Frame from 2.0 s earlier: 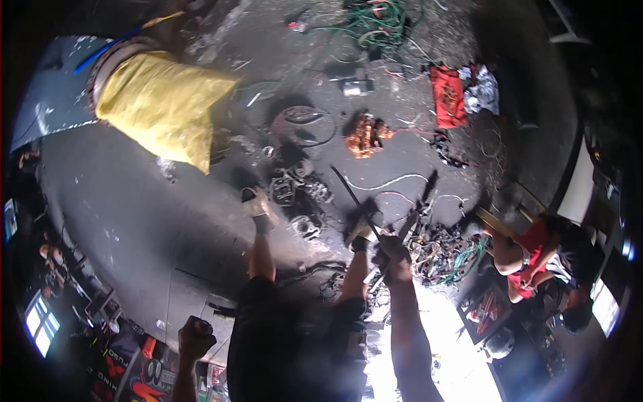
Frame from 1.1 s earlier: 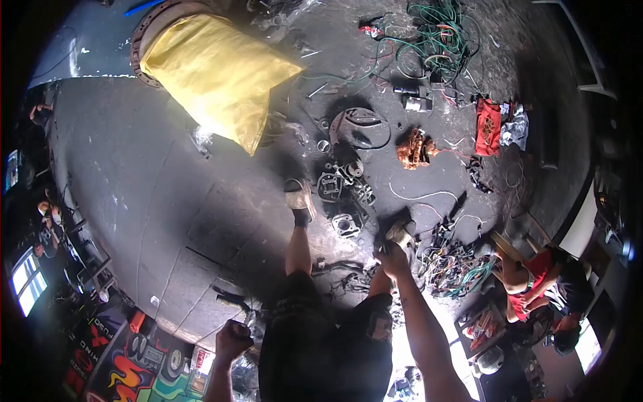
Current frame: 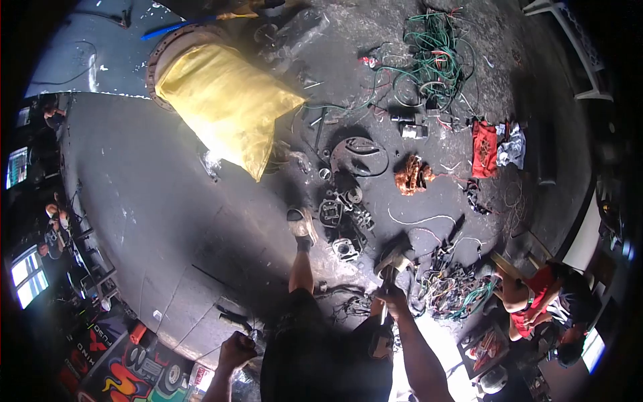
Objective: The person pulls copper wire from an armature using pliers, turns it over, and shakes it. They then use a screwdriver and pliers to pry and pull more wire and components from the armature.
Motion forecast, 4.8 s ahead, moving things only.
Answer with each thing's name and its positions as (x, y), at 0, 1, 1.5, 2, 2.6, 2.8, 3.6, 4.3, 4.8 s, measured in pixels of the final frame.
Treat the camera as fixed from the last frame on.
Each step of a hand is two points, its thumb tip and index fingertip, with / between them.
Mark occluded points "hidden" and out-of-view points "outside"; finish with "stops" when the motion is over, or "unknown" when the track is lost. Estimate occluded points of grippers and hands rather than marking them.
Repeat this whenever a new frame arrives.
copper-wound motor armature: (245, 343) (189, 298) hidden hidden hidden hidden hidden (505, 196) (574, 254)
steel combination pliers: (387, 291) (328, 98) (342, 126) (358, 160) (468, 311) (502, 308) (576, 187) (520, 92) (563, 128)
thin metal screwdriver shaft: hidden hidden hidden hidden hidden hidden hidden (516, 106) (557, 142)
left hand: (255, 345)/(243, 338) (198, 307)/(194, 297) unknown
right hand: (376, 287)/(379, 287) (314, 100)/(326, 106) unknown

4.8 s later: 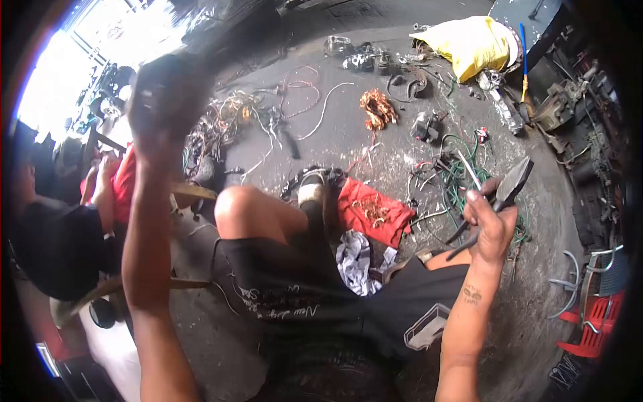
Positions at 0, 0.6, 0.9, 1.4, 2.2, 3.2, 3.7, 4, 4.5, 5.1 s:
copper-wound motor armature: (171, 88) (128, 174) (241, 155) (262, 183) (273, 193) (276, 187) (275, 186) (264, 180) stops
steel combination pliers: (499, 201) (542, 188) (332, 110) (336, 82) (294, 166) (288, 161) (284, 165) (281, 165) (264, 143) (296, 160)
thin metal screwdriver shaft: (470, 174) (501, 138) (307, 110) (320, 83) (286, 175) (280, 172) (277, 174) (275, 174) (260, 162) (261, 174)
left hand: (193, 93)/(191, 68) (158, 177)/(143, 146) (253, 163)/(243, 144) (272, 192)/(263, 176) (278, 199)/(272, 182) (280, 192)/(270, 179) (280, 194)/(268, 179) (273, 186)/(262, 170) (264, 166)/(264, 159) (258, 178)/(260, 174)
right hand: (474, 190)/(484, 186) (512, 149)/(509, 125) (318, 113)/(322, 108) (323, 81)/(326, 78) (287, 180)/(288, 174) (281, 172)/(282, 169) (279, 176)/(278, 170) (276, 175)/(277, 170) (257, 156)/(261, 155) (288, 172)/(293, 169)

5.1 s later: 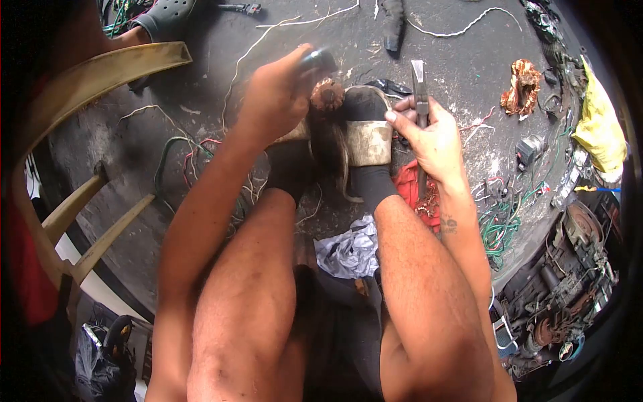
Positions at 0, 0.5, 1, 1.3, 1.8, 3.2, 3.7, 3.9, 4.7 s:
copper-wound motor armature: (327, 99) (327, 99) (327, 99) (327, 99) (327, 99) (327, 99) (325, 90) (322, 83) (333, 101)
steel combination pliers: (420, 104) (414, 118) (410, 134) (434, 84) (484, 70) (362, 34) (388, 54) (386, 65) (449, 84)
thin metal screwdriver shaft: (314, 64) (323, 71) (335, 80) (335, 80) (333, 85) (350, 67) (365, 84) (373, 86) (407, 99)
left hand: (304, 71)/(314, 63) (308, 73)/(317, 62) (316, 85)/(331, 66) (320, 93)/(334, 71) (320, 95)/(334, 78) (322, 62)/(337, 41) (328, 63)/(330, 56) (338, 65)/(337, 57) (324, 108)/(330, 91)
right hand: (388, 114)/(399, 109) (385, 129)/(395, 122) (402, 139)/(395, 113) (425, 157)/(449, 102) (425, 118)/(447, 82) (350, 59)/(356, 48) (386, 87)/(399, 76) (390, 93)/(402, 79) (420, 98)/(428, 91)

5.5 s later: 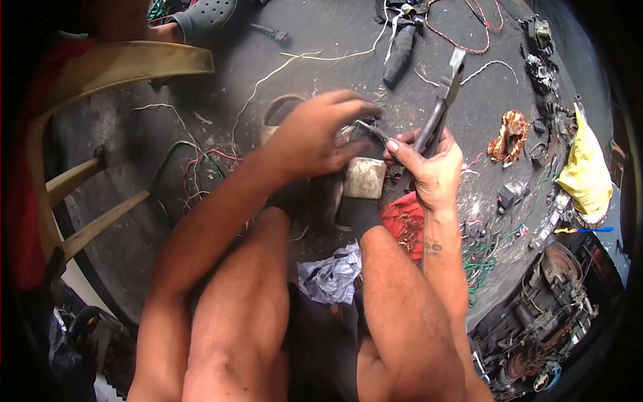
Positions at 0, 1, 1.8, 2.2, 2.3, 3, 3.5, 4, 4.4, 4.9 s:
steel combination pliers: (441, 106) (400, 151) (367, 177) (353, 163) (380, 188) (410, 158) (388, 153) (377, 156) (435, 176) (353, 135)
thin metal screwdriver shaft: (375, 132) (313, 145) (338, 146) (339, 141) (339, 140) (337, 141) (308, 114) (325, 122) (339, 131) (329, 131)
left hand: (361, 140)/(374, 105) (313, 145)/(327, 135) (330, 155)/(345, 137) (328, 145)/(342, 132) (329, 147)/(342, 133) (318, 141)/(340, 127) (313, 126)/(325, 113) (320, 128)/(332, 117) (326, 138)/(342, 120) (321, 134)/(336, 122)
right hand: (393, 142)/(408, 129) (378, 184)/(385, 167) (376, 189)/(385, 169) (379, 191)/(381, 168) (375, 195)/(383, 178) (424, 225)/(369, 203) (392, 192)/(390, 174) (382, 201)/(387, 173) (390, 208)/(411, 172) (385, 167)/(385, 147)

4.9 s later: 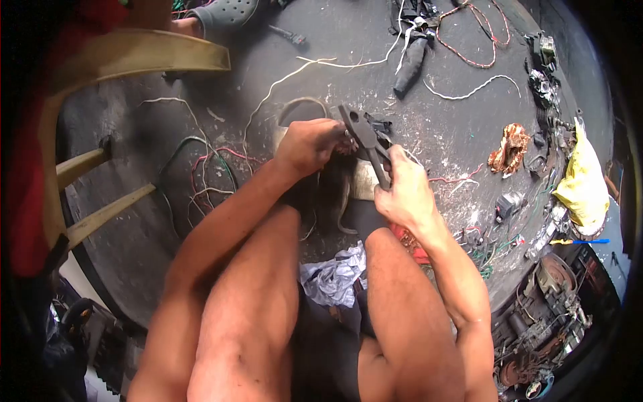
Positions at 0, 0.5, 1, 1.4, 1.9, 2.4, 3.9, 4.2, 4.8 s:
steel combination pliers: (366, 141) (395, 121) (371, 126) (390, 123) (408, 135) (393, 158) (390, 175) (386, 270) (364, 215)
thin metal screwdriver shaft: (343, 136) (341, 148) (355, 181) (361, 177) (369, 173) (357, 173) (350, 175) (345, 190) (346, 183)
left hand: (334, 139)/(350, 128) (336, 144)/(344, 137) (338, 178)/(361, 169) (350, 181)/(371, 171) (343, 182)/(367, 172) (343, 186)/(360, 175) (335, 188)/(355, 177) (336, 185)/(354, 176) (338, 179)/(354, 170)
right hand: (394, 173)/(395, 154) (363, 153)/(384, 134) (349, 160)/(365, 138) (362, 158)/(375, 135) (377, 171)/(390, 150) (385, 194)/(392, 184) (392, 205)/(400, 191) (394, 242)/(401, 232) (388, 211)/(388, 200)

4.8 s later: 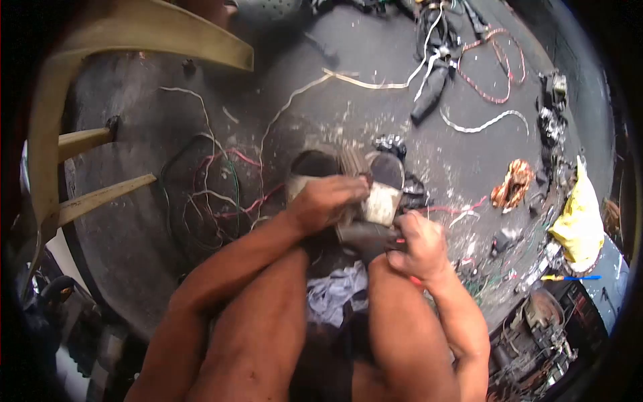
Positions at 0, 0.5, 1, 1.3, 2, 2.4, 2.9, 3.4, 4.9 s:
copper-wound motor armature: (353, 166) (353, 166) (353, 166) (353, 166) (353, 166) (353, 166) (362, 176) (400, 201) outside
steel combination pliers: (372, 236) (376, 208) (381, 203) (378, 204) (367, 131) (356, 132) (422, 171) (509, 269) outside
thin metal screwdriver shaft: (357, 203) hidden hidden hidden hidden hidden (357, 201) (430, 194) (404, 396)
left hand: (348, 197)/(366, 191) (352, 192)/(368, 182) (354, 192)/(369, 182) (350, 197)/(371, 182) (349, 203)/(372, 191) (347, 205)/(369, 194) (343, 177)/(377, 160) (385, 235)/(413, 182) outside/(378, 397)
right hand: (395, 235)/(397, 224) (396, 224)/(400, 217) (395, 225)/(400, 214) (394, 214)/(400, 198) (358, 161)/(380, 152) (354, 167)/(377, 150) (403, 192)/(407, 190) (480, 303)/(488, 297) outside

